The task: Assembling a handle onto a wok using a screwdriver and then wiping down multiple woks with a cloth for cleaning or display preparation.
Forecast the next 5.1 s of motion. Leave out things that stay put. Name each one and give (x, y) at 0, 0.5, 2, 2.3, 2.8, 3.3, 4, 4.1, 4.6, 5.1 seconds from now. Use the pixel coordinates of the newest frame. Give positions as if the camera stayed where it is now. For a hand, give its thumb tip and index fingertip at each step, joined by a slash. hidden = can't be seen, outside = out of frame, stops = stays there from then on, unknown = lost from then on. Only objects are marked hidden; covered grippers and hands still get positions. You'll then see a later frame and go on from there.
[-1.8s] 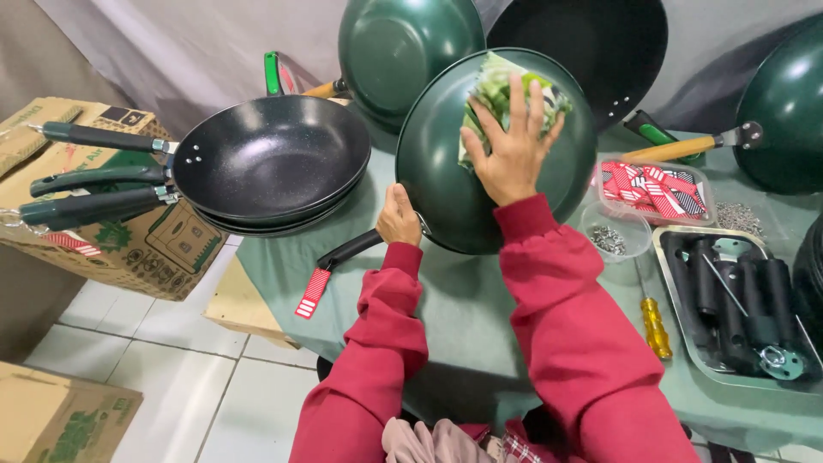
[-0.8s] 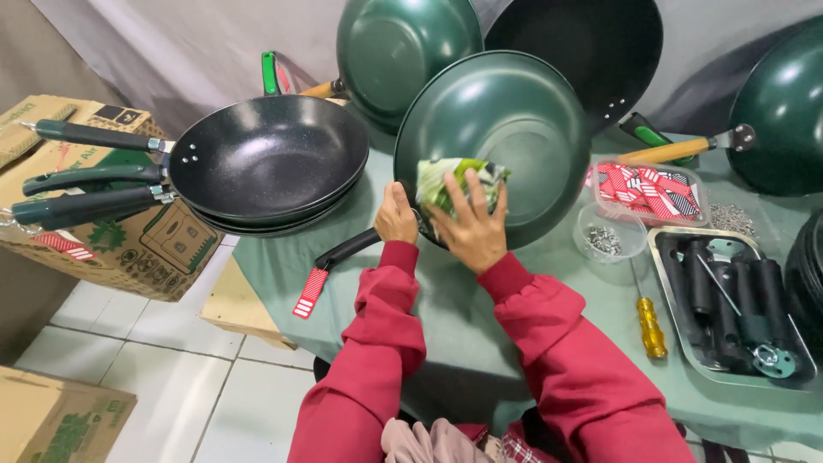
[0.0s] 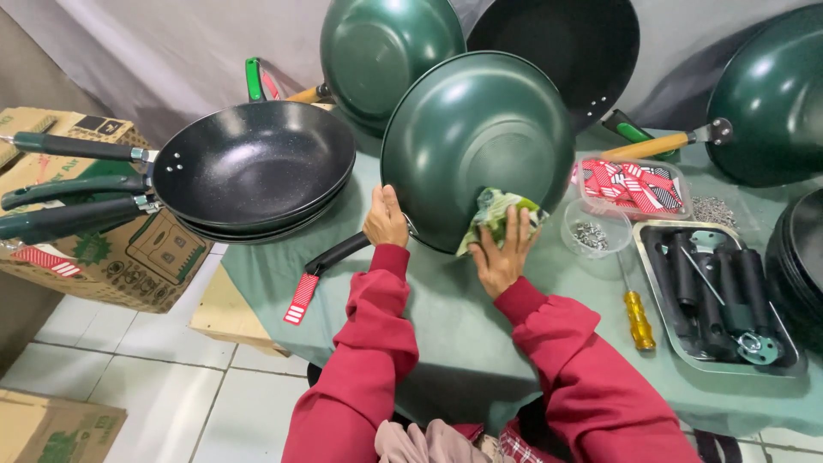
green and white patterned cloth: (503, 219) (575, 78) (495, 125) (431, 135) (558, 96) (513, 198) (479, 233) (501, 232) (555, 159) (573, 100)
right hand: (475, 239)/(484, 223) (568, 85)/(565, 81) (458, 155)/(460, 140) (397, 169)/(402, 153) (544, 109)/(551, 84) (489, 215)/(493, 190) (463, 259)/(456, 252) (473, 259)/(470, 245) (528, 177)/(551, 150) (567, 110)/(571, 102)

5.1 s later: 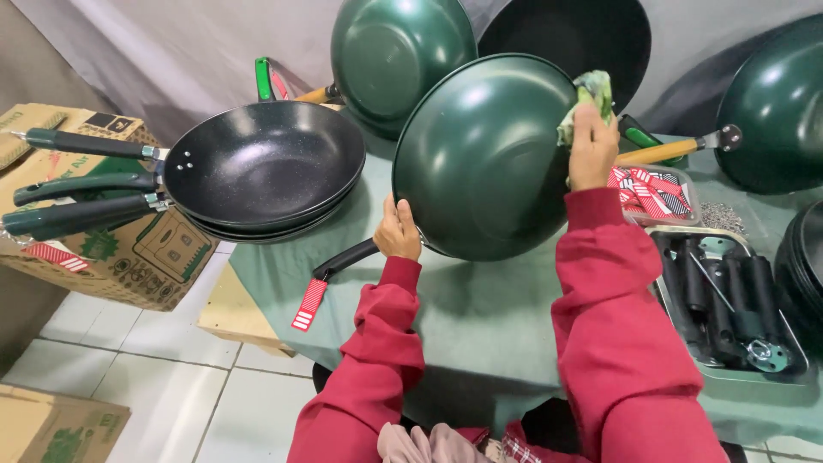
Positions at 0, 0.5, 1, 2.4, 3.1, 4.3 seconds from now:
green and white patterned cloth: (586, 104) (431, 191) (571, 159) (519, 200) (575, 93) (490, 215)
right hand: (580, 114)/(584, 106) (412, 218)/(406, 212) (550, 174)/(565, 146) (483, 220)/(491, 194) (569, 102)/(566, 88) (449, 243)/(451, 221)

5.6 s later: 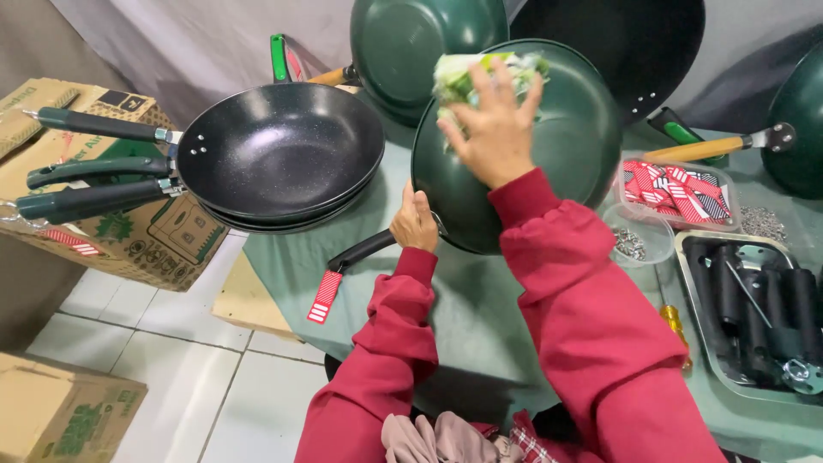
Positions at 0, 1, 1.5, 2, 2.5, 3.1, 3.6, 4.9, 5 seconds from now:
green wok with black interior and red tag: (517, 147) (518, 150) (520, 150) (513, 152) (509, 153) (529, 151) (523, 165) (526, 250) (519, 249)
green and white patterned cloth: (487, 85) (526, 198) (508, 138) (615, 92) (544, 209) (448, 132) (595, 50) (643, 253) (623, 269)
left hand: (418, 198)/(411, 178) (416, 199)/(412, 181) (416, 201)/(412, 183) (419, 193)/(408, 179) (417, 185)/(408, 176) (411, 208)/(414, 191) (419, 219)/(421, 206) (434, 283)/(438, 270) (427, 279)/(426, 264)
right hand: (442, 123)/(454, 114) (484, 226)/(490, 206) (467, 175)/(466, 153) (607, 99)/(604, 80) (506, 231)/(515, 205) (419, 171)/(417, 154) (567, 65)/(568, 56) (641, 284)/(638, 285) (616, 299)/(617, 300)

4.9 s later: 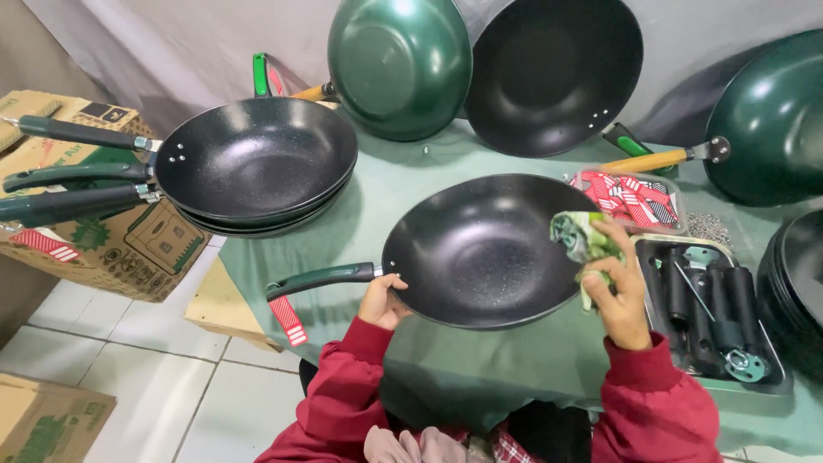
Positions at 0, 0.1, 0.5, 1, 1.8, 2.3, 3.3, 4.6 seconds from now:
green wok with black interior and red tag: (491, 251) (487, 251) (477, 229) (501, 222) (505, 211) (491, 186) (520, 181) (520, 183)
green and white patterned cloth: (584, 244) (571, 261) (541, 290) (501, 294) (500, 289) (511, 266) (521, 267) (374, 222)
left hand: (405, 283)/(409, 271) (399, 281)/(399, 267) (400, 262)/(393, 245) (412, 236)/(403, 216) (431, 272)/(421, 246) (439, 258)/(417, 245) (484, 253)/(480, 240) (374, 232)/(380, 225)
right hand: (583, 272)/(582, 274) (565, 289)/(567, 291) (506, 306)/(514, 306) (480, 323)/(463, 296) (514, 275)/(511, 258) (544, 244)/(559, 245) (570, 250)/(572, 249) (573, 250)/(576, 259)

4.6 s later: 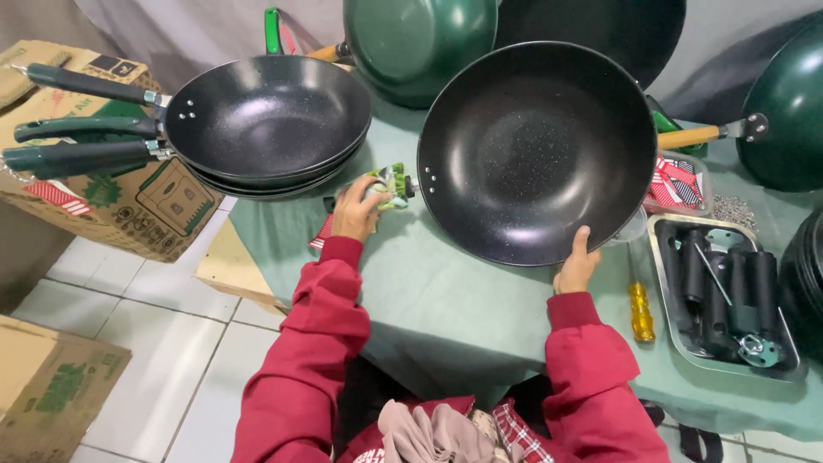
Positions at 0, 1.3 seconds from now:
green and white patterned cloth: (383, 189) (368, 197)
left hand: (383, 200)/(389, 192) (369, 207)/(377, 207)

